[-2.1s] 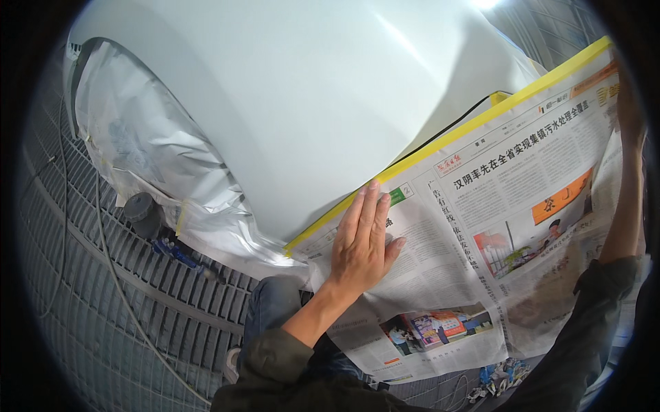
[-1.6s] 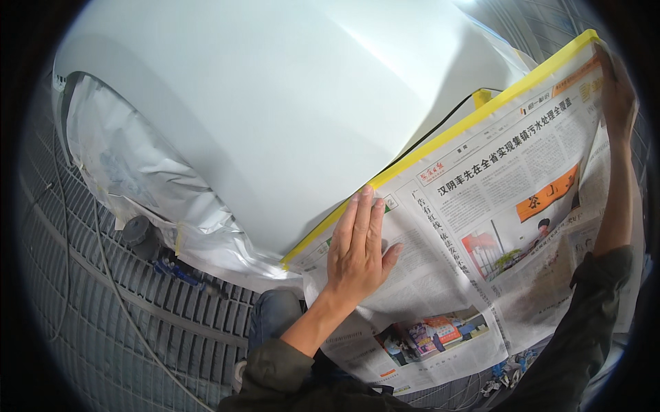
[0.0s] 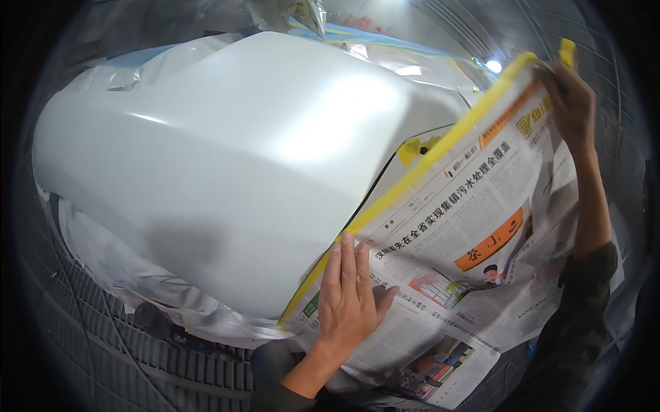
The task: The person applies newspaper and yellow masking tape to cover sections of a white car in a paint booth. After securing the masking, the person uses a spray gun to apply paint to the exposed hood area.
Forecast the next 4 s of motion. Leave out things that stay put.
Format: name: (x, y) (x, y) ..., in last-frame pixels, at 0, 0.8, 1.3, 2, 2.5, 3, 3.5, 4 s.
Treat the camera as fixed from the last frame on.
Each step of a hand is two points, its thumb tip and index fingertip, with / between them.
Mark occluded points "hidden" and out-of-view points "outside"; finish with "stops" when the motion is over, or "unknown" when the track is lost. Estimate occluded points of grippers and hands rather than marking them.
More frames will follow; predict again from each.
newspaper sheet with yellow taped edge: (454, 263) (437, 262) (442, 257) (445, 253) (451, 231) (458, 213) (458, 210) (461, 216)
roll of yellow masking tape: (567, 57) (511, 61) (511, 64) (513, 66) (524, 105) (508, 96) (506, 95) (508, 105)
left hand: (391, 285)/(362, 243) (404, 271)/(372, 228) (422, 259)/(380, 212) (433, 246)/(389, 200) (417, 255)/(389, 215) (421, 250)/(400, 216) (426, 230)/(404, 202) (426, 225)/(400, 197)
right hand: (542, 76)/(541, 69) (481, 76)/(483, 74) (479, 78)/(480, 77) (482, 80)/(488, 83) (529, 140)/(527, 133) (499, 122)/(502, 121) (491, 118)/(497, 121) (497, 128)/(505, 134)

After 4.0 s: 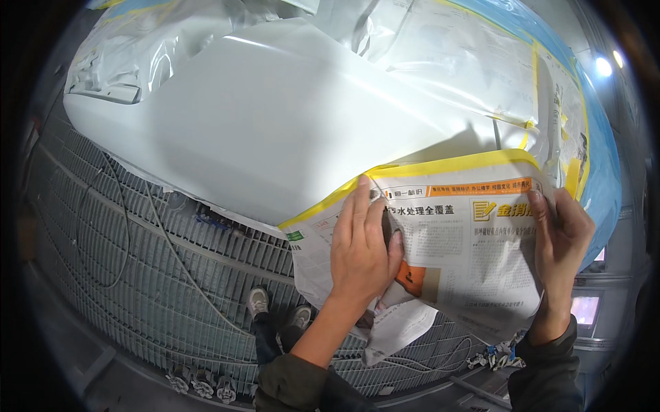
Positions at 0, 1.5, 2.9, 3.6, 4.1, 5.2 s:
newspaper sheet with yellow taped edge: (412, 260) (416, 258) (428, 265) (438, 262) (441, 261) (462, 247)
roll of yellow masking tape: (572, 180) (564, 186) (560, 175) (558, 174) (556, 171) (598, 184)
left hand: (393, 233)/(377, 199) (383, 215)/(360, 178) (385, 216)/(399, 184) (428, 257)/(430, 189) (446, 252)/(451, 187) (470, 225)/(492, 187)
right hand: (535, 194)/(541, 205) (528, 206)/(547, 232) (521, 208)/(534, 212) (520, 211)/(532, 213) (518, 211)/(531, 210) (558, 201)/(566, 206)

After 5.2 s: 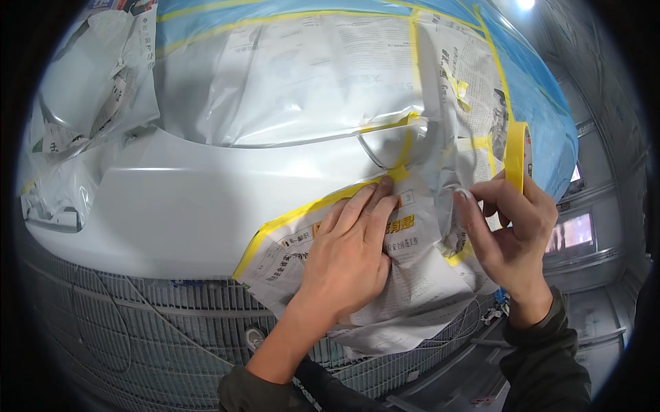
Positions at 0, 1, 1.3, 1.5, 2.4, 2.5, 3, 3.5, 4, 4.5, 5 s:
newspaper sheet with yellow taped edge: (361, 276) (361, 271) (343, 272) (360, 271) (355, 227) (355, 230) (331, 193) (313, 188) (303, 233) (287, 238) (287, 246)
roll of yellow masking tape: (518, 158) (512, 272) (487, 305) (517, 281) hidden hidden hidden (374, 265) (361, 277) (363, 268) (368, 264)
left hand: (377, 244)/(389, 200) (386, 286)/(386, 242) (363, 342)/(353, 313) (349, 346)/(338, 326) (328, 315)/(331, 308) (329, 315)/(331, 308) (311, 311)/(318, 307) (317, 274)/(321, 263) (326, 266)/(327, 256) (328, 265)/(328, 256) (329, 271)/(327, 263)
right hand: (464, 196)/(476, 199) (473, 346)/(483, 305) (464, 338)/(467, 327) (495, 306)/(499, 298) (342, 345)/(338, 331) (345, 350)/(338, 334) (350, 281)/(352, 276) (363, 260)/(363, 260) (356, 282)/(369, 271) (358, 263)/(357, 265) (358, 257)/(361, 259)

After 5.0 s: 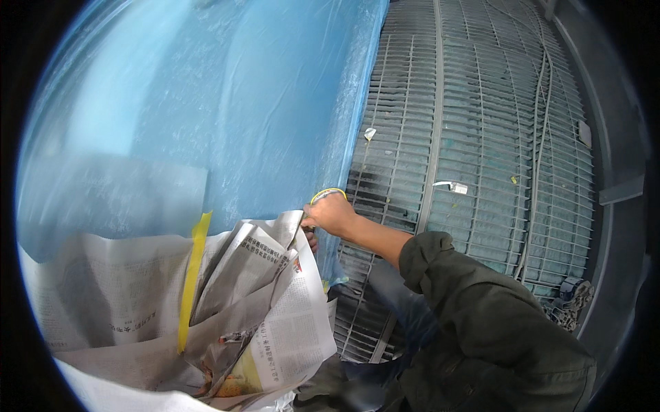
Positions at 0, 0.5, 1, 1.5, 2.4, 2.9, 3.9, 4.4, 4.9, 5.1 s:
newspaper sheet with yellow taped edge: (191, 376) (197, 373) (198, 377) (191, 306) (234, 293) (254, 291) (256, 285) (257, 287) (270, 286) (273, 287)
roll of yellow masking tape: (329, 202) (332, 200) hidden hidden (317, 329) (341, 314) (295, 315) (295, 313) (306, 311) (321, 261)
left hand: (317, 275)/(310, 269) (320, 270)/(313, 267) (320, 262)/(314, 260) (336, 284)/(333, 283) (316, 359)/(318, 357) (299, 340)/(301, 335) (282, 332)/(295, 333) (286, 339)/(287, 331) (286, 333)/(286, 325) (285, 333)/(284, 325)
right hand: (303, 226)/(315, 216) (321, 209)/(325, 206) (316, 218)/(319, 215) (350, 255)/(347, 252) (321, 342)/(318, 334) (336, 322)/(342, 313) (288, 327)/(295, 316) (289, 326)/(294, 314) (310, 321)/(303, 312) (323, 274)/(315, 267)

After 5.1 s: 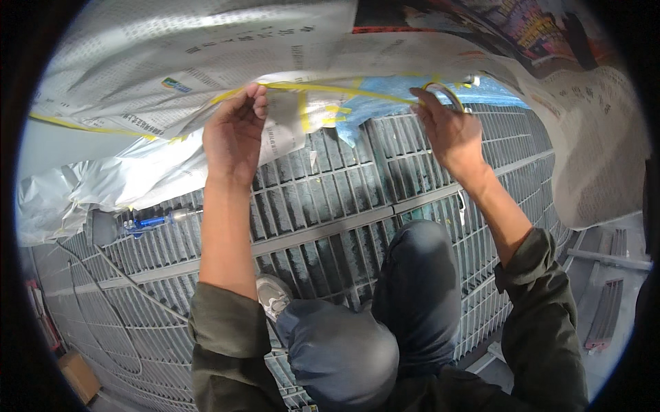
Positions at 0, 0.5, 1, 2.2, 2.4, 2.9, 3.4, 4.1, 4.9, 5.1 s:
newspaper sheet with yellow taped edge: (351, 36) (353, 42) (357, 25) (372, 11) stops
roll of yellow masking tape: (441, 101) (456, 82) (476, 86) (348, 111) (341, 103) (340, 88) (364, 102) (413, 160) (394, 199) (394, 205)
left hand: (240, 93)/(254, 85) (283, 79)/(298, 73) (363, 66)/(376, 64) (169, 145)/(174, 144) (165, 132)/(170, 133) (167, 125)/(173, 134) (254, 81)/(265, 85) (350, 69)/(357, 73) (173, 128)/(184, 120) (171, 131)/(181, 124)
right hand: (414, 109)/(414, 94) (425, 75)/(431, 76) (464, 79)/(460, 81) (325, 116)/(335, 111) (318, 108)/(329, 103) (309, 85)/(322, 82) (334, 96)/(336, 83) (420, 133)/(407, 137) (394, 174)/(384, 182) (394, 179)/(384, 187)

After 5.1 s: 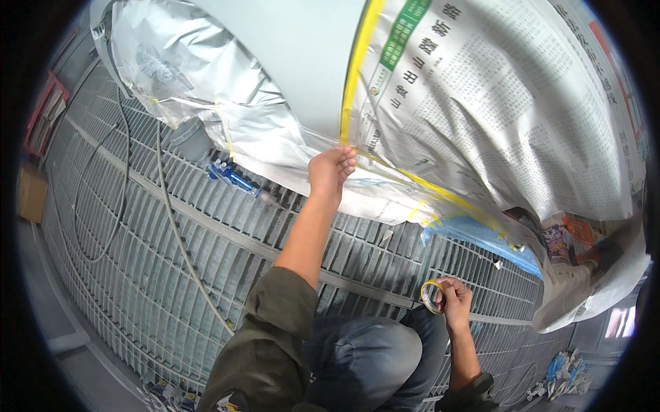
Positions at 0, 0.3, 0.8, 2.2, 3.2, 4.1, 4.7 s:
roll of yellow masking tape: (434, 297) (425, 296) (420, 297) (405, 299) outside hidden hidden
left hand: (340, 146)/(349, 148) (356, 157)/(351, 142) (359, 160)/(350, 142) (378, 133)/(356, 108) (457, 43)/(404, 36) unknown
right hand: (445, 281)/(435, 282) (433, 283)/(425, 285) (428, 284)/(419, 287) (408, 290)/(399, 293) outside unknown

